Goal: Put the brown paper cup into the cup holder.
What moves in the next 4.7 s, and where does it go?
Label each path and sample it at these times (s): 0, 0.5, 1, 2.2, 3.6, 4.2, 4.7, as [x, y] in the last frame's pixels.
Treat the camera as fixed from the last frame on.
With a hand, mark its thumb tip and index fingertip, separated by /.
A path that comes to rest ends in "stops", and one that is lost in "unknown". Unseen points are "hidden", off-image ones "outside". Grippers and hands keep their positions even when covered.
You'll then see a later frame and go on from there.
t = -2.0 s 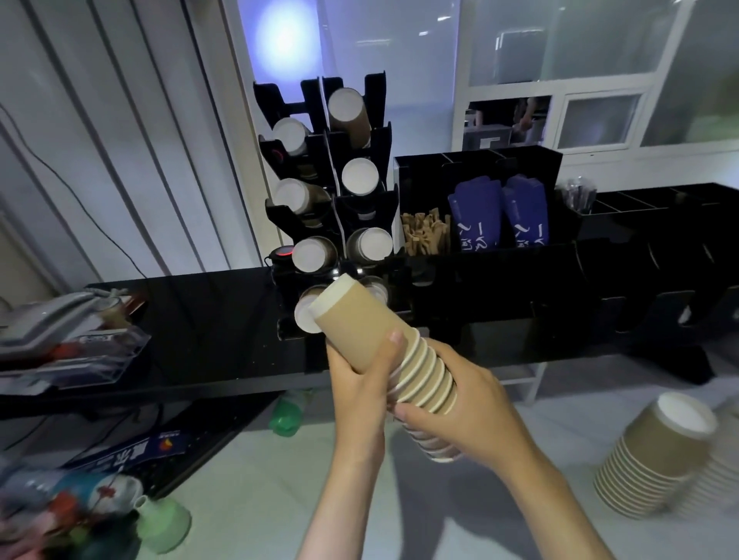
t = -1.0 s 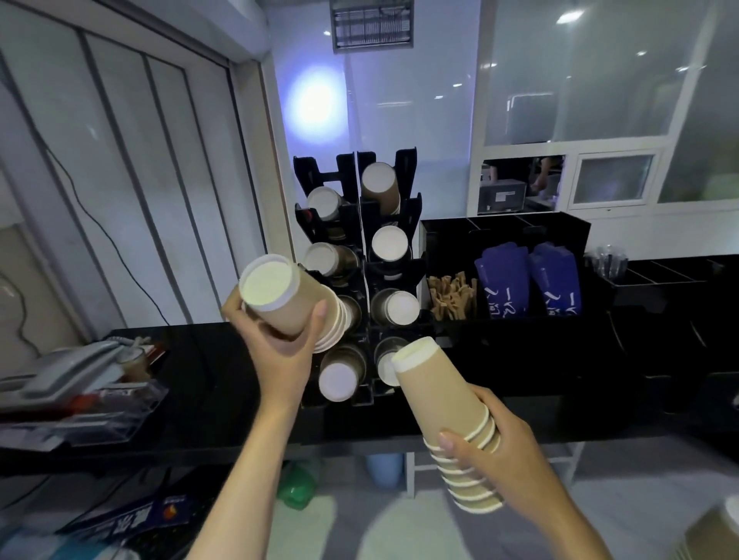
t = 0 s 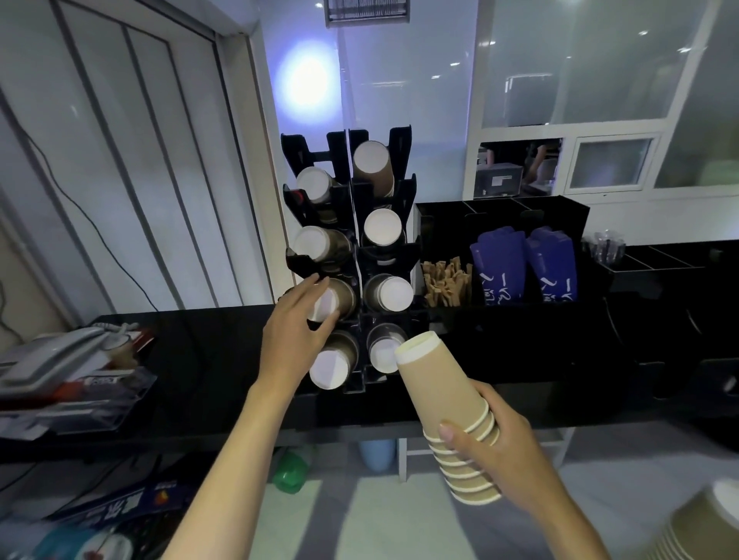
stack of brown paper cups: [440, 387] [438, 384] [382, 356] [274, 269] [300, 221] [316, 225] [327, 236]
stack of brown paper cups: [468, 468] [459, 466] [432, 438] [440, 378] [441, 345] [445, 351] [441, 352]
left hand: [337, 313]/[327, 278] [335, 306]/[337, 276] [416, 387]/[385, 352] [303, 263]/[247, 252] [314, 235]/[267, 181] [327, 239]/[295, 188] [329, 250]/[329, 201]
right hand: [442, 433]/[452, 386] [442, 424]/[449, 383] [409, 452]/[427, 362] [426, 420]/[455, 366] [437, 382]/[454, 332] [432, 384]/[458, 336] [435, 389]/[458, 341]

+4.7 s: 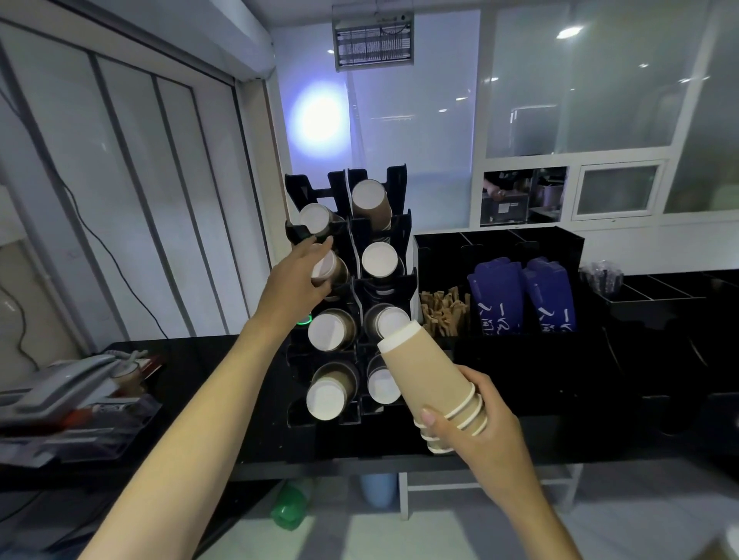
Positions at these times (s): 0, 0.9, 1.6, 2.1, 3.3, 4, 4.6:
stack of brown paper cups: [432, 384] [440, 393] [430, 394] [427, 385] [284, 175] [311, 202] [327, 212]
left hand: [328, 282]/[328, 236] [329, 290]/[330, 252] [325, 288]/[319, 247] [323, 290]/[330, 244] [302, 172]/[245, 135] [321, 219]/[296, 182] [327, 234]/[327, 194]
right hand: [425, 422]/[449, 373] [429, 428]/[456, 381] [421, 430]/[445, 384] [423, 424]/[444, 372] [395, 294]/[411, 261] [399, 309]/[412, 262] [398, 314]/[412, 263]

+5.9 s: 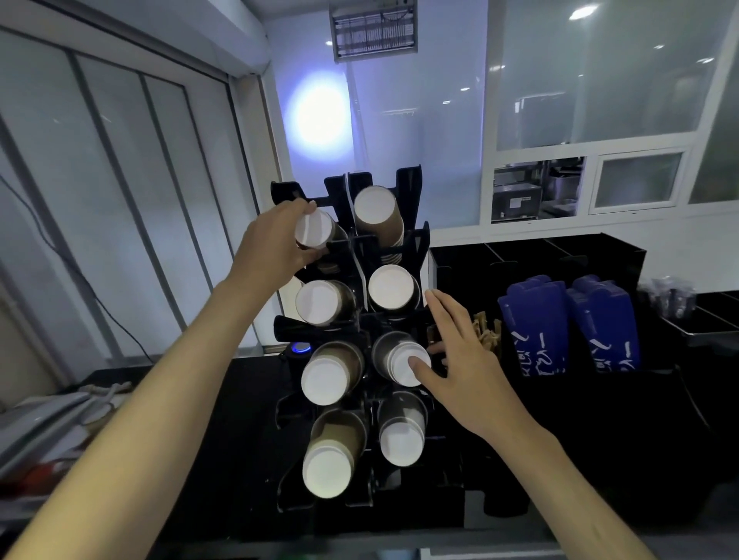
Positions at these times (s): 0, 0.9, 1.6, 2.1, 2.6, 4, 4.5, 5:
stack of brown paper cups: outside outside outside outside outside outside [296, 519] [327, 486]
stack of brown paper cups: hidden hidden outside outside outside outside [481, 554] [467, 504]
left hand: [323, 251]/[310, 208] [411, 442]/[410, 411] outside outside outside [321, 554]/[260, 499] [335, 506]/[260, 440] [354, 480]/[300, 423]
right hand: [411, 362]/[431, 294] [524, 505]/[513, 464] outside outside outside outside outside/[493, 549] outside/[480, 499]

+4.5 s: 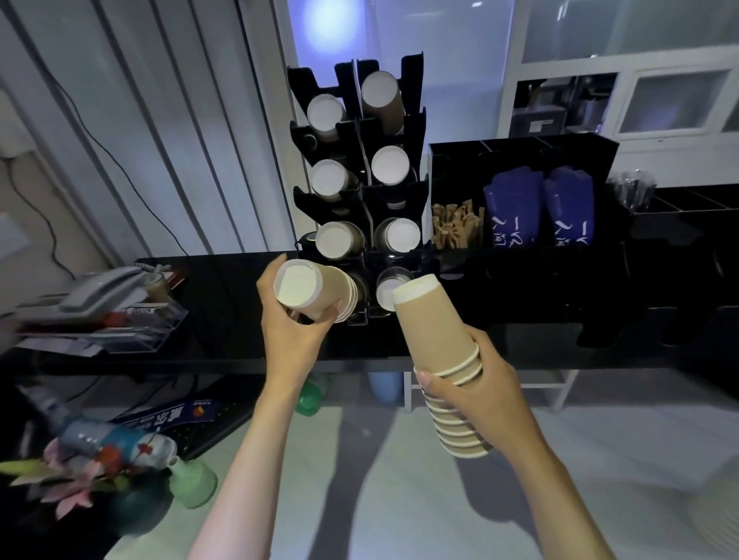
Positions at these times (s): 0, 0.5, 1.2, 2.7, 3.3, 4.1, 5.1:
stack of brown paper cups: [315, 291] [335, 285] stops
stack of brown paper cups: [436, 329] [433, 311] [429, 319] [330, 313] [296, 208] [337, 227] [337, 234]
stack of brown paper cups: [456, 413] [449, 386] [445, 392] [397, 370] [423, 313] [425, 321] [427, 328]
stack of brown paper cups: [465, 443] [455, 408] [451, 414] [415, 426] [436, 382] [440, 389] [440, 398]
left hand: [341, 309]/[288, 259] [354, 302]/[316, 260] [353, 306]/[315, 278] [352, 303]/[329, 293] [313, 206]/[244, 178] [348, 247]/[328, 195] [345, 234]/[330, 209]
right hand: [420, 381]/[446, 332] [417, 358]/[444, 312] [415, 369]/[439, 321] [379, 399]/[398, 325] [411, 349]/[432, 311] [416, 357]/[436, 318] [414, 361]/[436, 327]

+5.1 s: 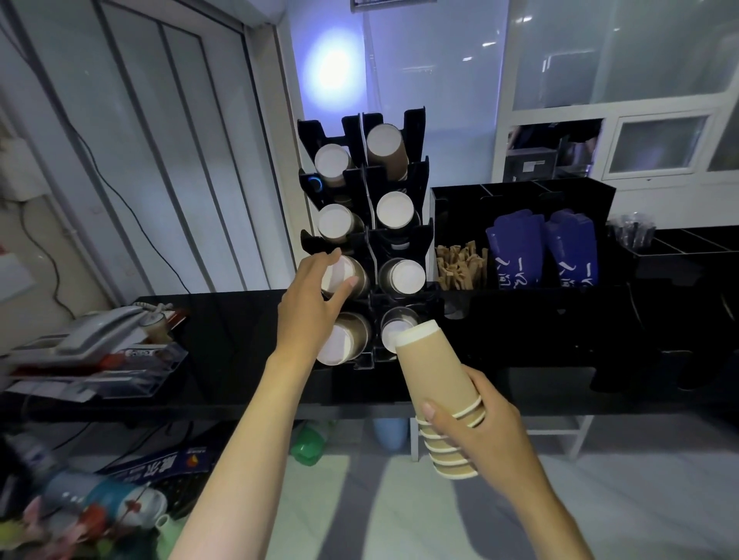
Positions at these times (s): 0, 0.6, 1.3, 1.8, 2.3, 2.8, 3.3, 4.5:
stack of brown paper cups: [436, 375] [405, 347] [369, 343] [298, 202] [333, 195] [336, 202] [339, 214] [341, 216]
stack of brown paper cups: [454, 454] [429, 414] [436, 394] [447, 362] [461, 362] [467, 370] [474, 373] [398, 261]
left hand: [351, 277]/[336, 252] [434, 345]/[410, 323] [397, 336]/[372, 325] [328, 204]/[257, 180] [357, 214]/[316, 159] [349, 218]/[325, 168] [351, 218]/[334, 179] [399, 250]/[354, 205]
right hand: [424, 411]/[445, 373] [398, 411]/[434, 320] [414, 428]/[446, 331] [437, 400]/[463, 336] [456, 402]/[479, 336] [462, 406]/[485, 342] [469, 414]/[491, 345] [419, 299]/[438, 239]

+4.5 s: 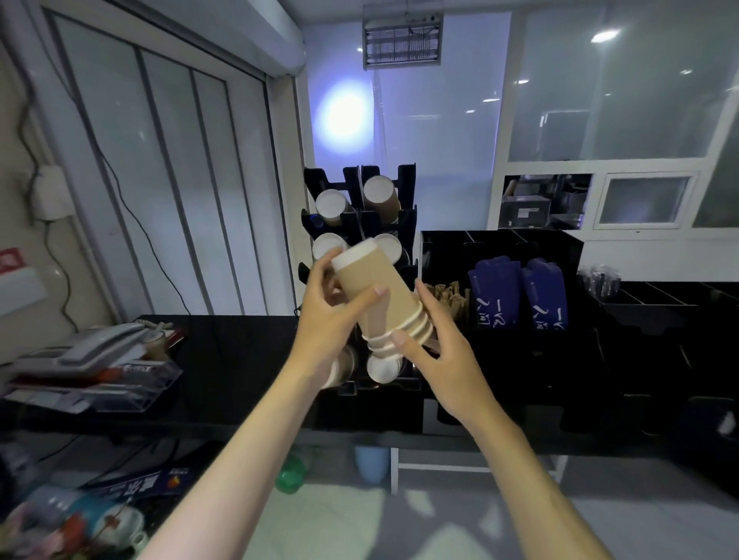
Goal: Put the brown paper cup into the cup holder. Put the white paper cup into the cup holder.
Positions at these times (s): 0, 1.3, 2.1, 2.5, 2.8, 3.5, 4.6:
stack of brown paper cups: [382, 297] [332, 183] [332, 198] stops
left hand: [380, 288]/[344, 247] [345, 199]/[319, 156] [339, 197]/[327, 177] [338, 196]/[328, 175] [347, 233]/[335, 199] [519, 504]/[513, 473] outside
right hand: [394, 331]/[415, 280] [412, 318]/[405, 317] [412, 318]/[404, 317] [413, 318]/[405, 319] [423, 327]/[419, 312] [646, 534]/[628, 532] outside

